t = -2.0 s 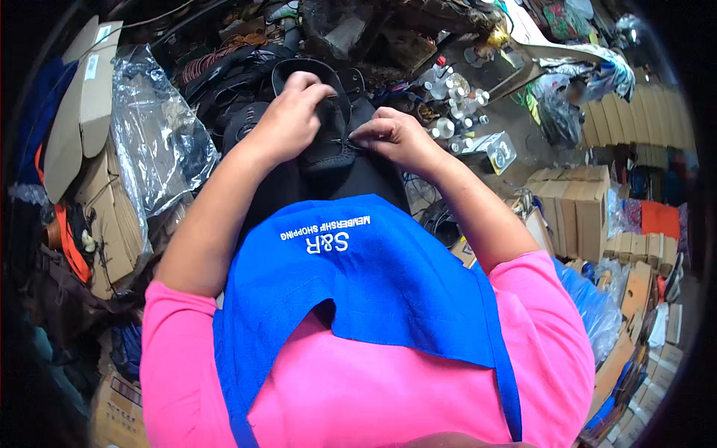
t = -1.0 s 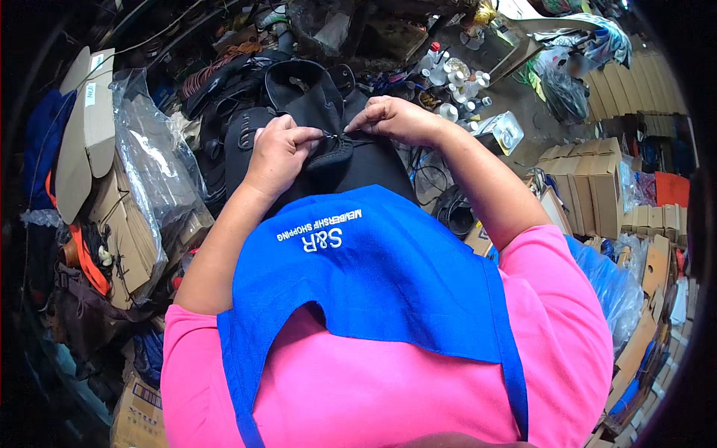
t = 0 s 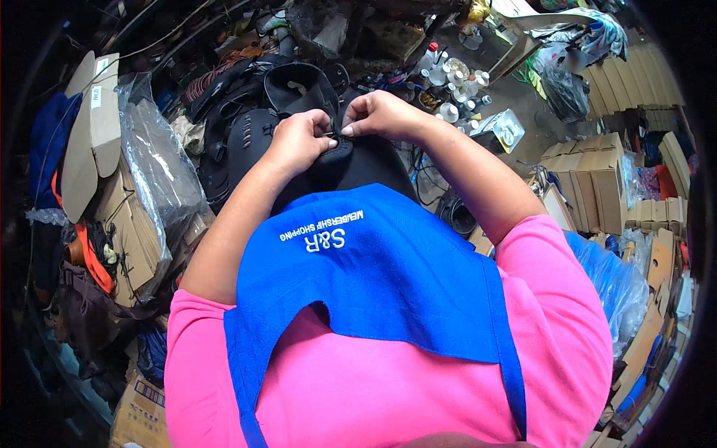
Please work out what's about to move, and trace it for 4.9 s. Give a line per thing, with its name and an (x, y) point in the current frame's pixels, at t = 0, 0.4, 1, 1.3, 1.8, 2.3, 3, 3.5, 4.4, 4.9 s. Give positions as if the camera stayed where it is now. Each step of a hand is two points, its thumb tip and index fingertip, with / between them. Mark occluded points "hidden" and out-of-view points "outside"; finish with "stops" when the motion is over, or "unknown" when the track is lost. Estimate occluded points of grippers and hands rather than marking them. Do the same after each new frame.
black stitching thread: (338, 134) (350, 135) (353, 123) (334, 135) (321, 140) (349, 128) (350, 130) (340, 135) (336, 130) (317, 134)
metal sewing needle: (347, 126) (353, 123) (366, 98) (374, 85) (387, 63) (377, 98) (341, 118) hidden hidden hidden
left hand: (332, 142)/(327, 133) (311, 140)/(310, 134) (321, 138)/(320, 132) (298, 151)/(304, 145) (233, 103)/(248, 108) (277, 139)/(273, 115) (335, 132)/(336, 121) (325, 143)/(341, 129) (286, 173)/(281, 170) (226, 103)/(226, 134)
right hand: (346, 135)/(344, 129) (361, 129)/(363, 125) (371, 103)/(373, 91) (362, 131)/(361, 126) (398, 44)/(386, 52) (388, 102)/(379, 94) (363, 126)/(353, 122) (368, 134)/(355, 132) (442, 83)/(432, 90) (397, 142)/(414, 144)

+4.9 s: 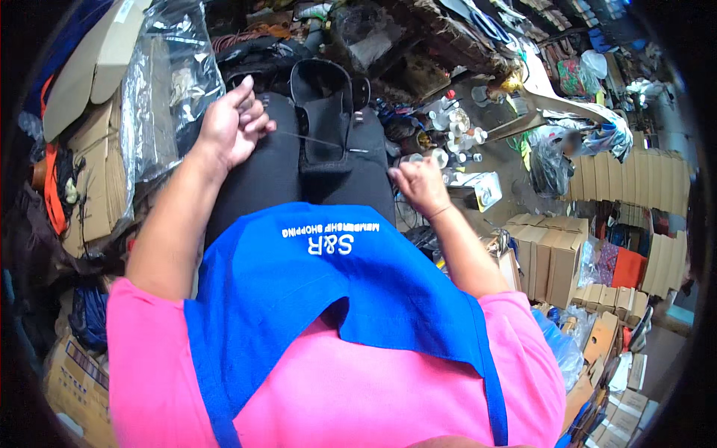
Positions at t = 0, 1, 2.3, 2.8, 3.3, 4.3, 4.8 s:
black stitching thread: (323, 141) (321, 137) (368, 161) (358, 158) (353, 157) (327, 144) (332, 146)
metal sewing needle: hidden hidden (384, 156) (364, 152) hidden hidden (344, 151)
metal sewing needle: hidden (310, 80) hidden hidden hidden (324, 156) (325, 145)
left hand: (248, 75)/(236, 108) (307, 92)/(300, 74) (352, 139)/(355, 127) (347, 140)/(356, 131) (347, 141)/(357, 132) (301, 154)/(315, 147) (308, 146)/(321, 140)
right hand: (390, 174)/(405, 180) (349, 144)/(367, 138) (396, 180)/(400, 184) (383, 164)/(368, 150) (371, 162)/(363, 151) (367, 179)/(352, 155) (371, 158)/(355, 149)

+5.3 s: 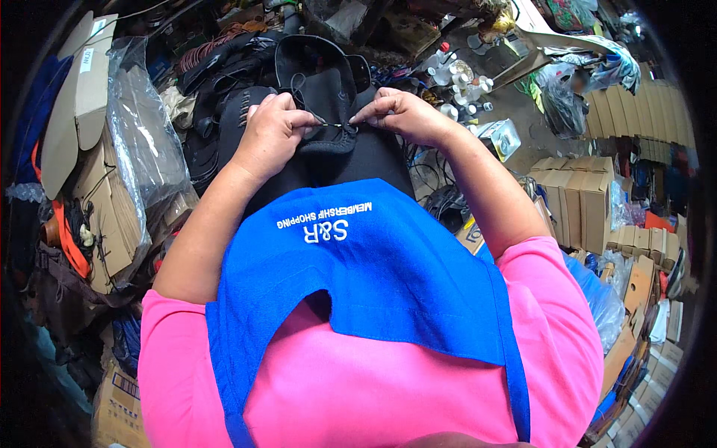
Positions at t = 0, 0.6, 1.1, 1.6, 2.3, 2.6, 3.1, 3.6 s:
black stitching thread: (328, 123) (340, 128) (340, 126) (357, 126) (362, 115) (367, 117) (371, 122) (344, 124)
metal sewing needle: (343, 124) hidden hidden (328, 122) hidden hidden hidden hidden
metal sewing needle: (322, 124) hidden hidden (365, 114) (373, 111) (377, 110) hidden hidden
left hand: (304, 129)/(316, 121) (314, 132)/(325, 121) (338, 130)/(331, 123) (320, 126)/(317, 119) (325, 126)/(323, 121) (340, 122)/(326, 124) (351, 135)/(329, 124) (328, 126)/(321, 124)
right hand: (370, 127)/(353, 122) (366, 137)/(350, 120) (351, 126)/(351, 120) (374, 138)/(379, 132) (397, 101)/(392, 86) (395, 113)/(393, 103) (406, 123)/(410, 117) (373, 122)/(367, 116)

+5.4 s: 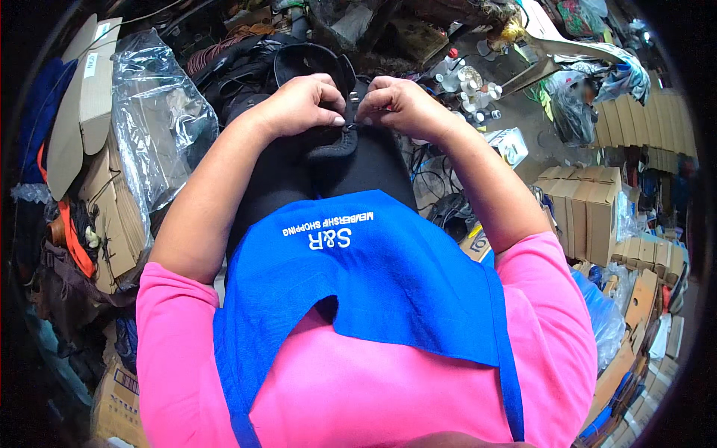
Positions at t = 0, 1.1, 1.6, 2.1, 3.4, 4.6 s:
black leather shoe upper: (325, 108) (325, 107) (326, 104) (322, 104) (309, 105) (318, 108)
black stitching thread: (350, 127) (350, 129) (346, 133) (339, 133) (335, 127) (347, 129)
left hand: (337, 125)/(337, 111) (341, 128)/(345, 118) (333, 131)/(349, 122) (333, 126)/(342, 106) (191, 93)/(211, 105) (325, 102)/(326, 69)
right hand: (372, 120)/(361, 116) (367, 129)/(358, 123) (370, 136)/(360, 132) (364, 136)/(359, 132) (431, 111)/(410, 118) (381, 128)/(364, 117)

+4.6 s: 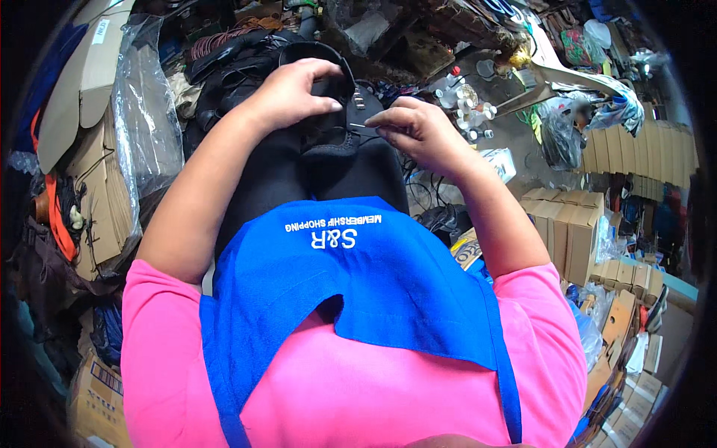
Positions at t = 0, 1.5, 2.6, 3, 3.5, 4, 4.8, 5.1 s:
black stitching thread: (353, 134) (311, 117) (350, 130) (349, 129) (350, 130) (355, 132) (350, 133) (360, 133)
metal sewing needle: hidden hidden (343, 125) (339, 124) hidden hidden (353, 128) (364, 124)
left hand: (333, 104)/(337, 72) (157, 68)/(168, 50) (319, 126)/(331, 119) (321, 127)/(332, 122) (331, 131)/(338, 123) (333, 132)/(333, 121) stops
right hand: (387, 137)/(371, 124) (373, 139)/(361, 126) (379, 132)/(362, 125) (376, 128)/(362, 124) (376, 136)/(360, 124) (368, 135)/(358, 121) (363, 129)/(370, 128) (375, 128)/(375, 125)

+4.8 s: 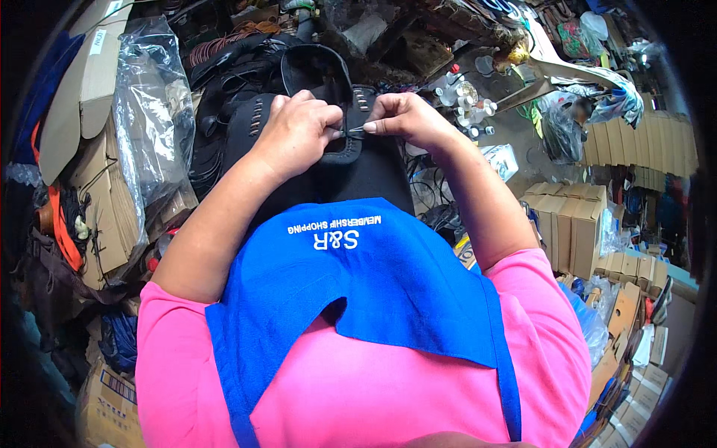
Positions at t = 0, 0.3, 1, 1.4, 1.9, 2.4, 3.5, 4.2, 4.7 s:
black stitching thread: (353, 136) (363, 135) (368, 128) (345, 134) (343, 131) (336, 139) (363, 125) (357, 125) (355, 125)
metal sewing needle: (356, 130) (367, 127) hidden hidden hidden hidden (383, 107) (360, 123) hidden
left hand: (332, 136)/(330, 128) (333, 136)/(331, 126) (331, 132)/(333, 128) (315, 141)/(321, 136) (307, 139)/(309, 133) (273, 148)/(281, 145) (311, 123)/(319, 97) (348, 121)/(346, 97) (347, 122)/(347, 115)
right hand: (366, 131)/(373, 130) (378, 130)/(378, 127) (399, 99)/(402, 87) (379, 132)/(370, 129) (388, 124)/(376, 115) (398, 128)/(392, 123) (395, 114)/(388, 104) (387, 120)/(372, 115) (381, 118)/(369, 113)

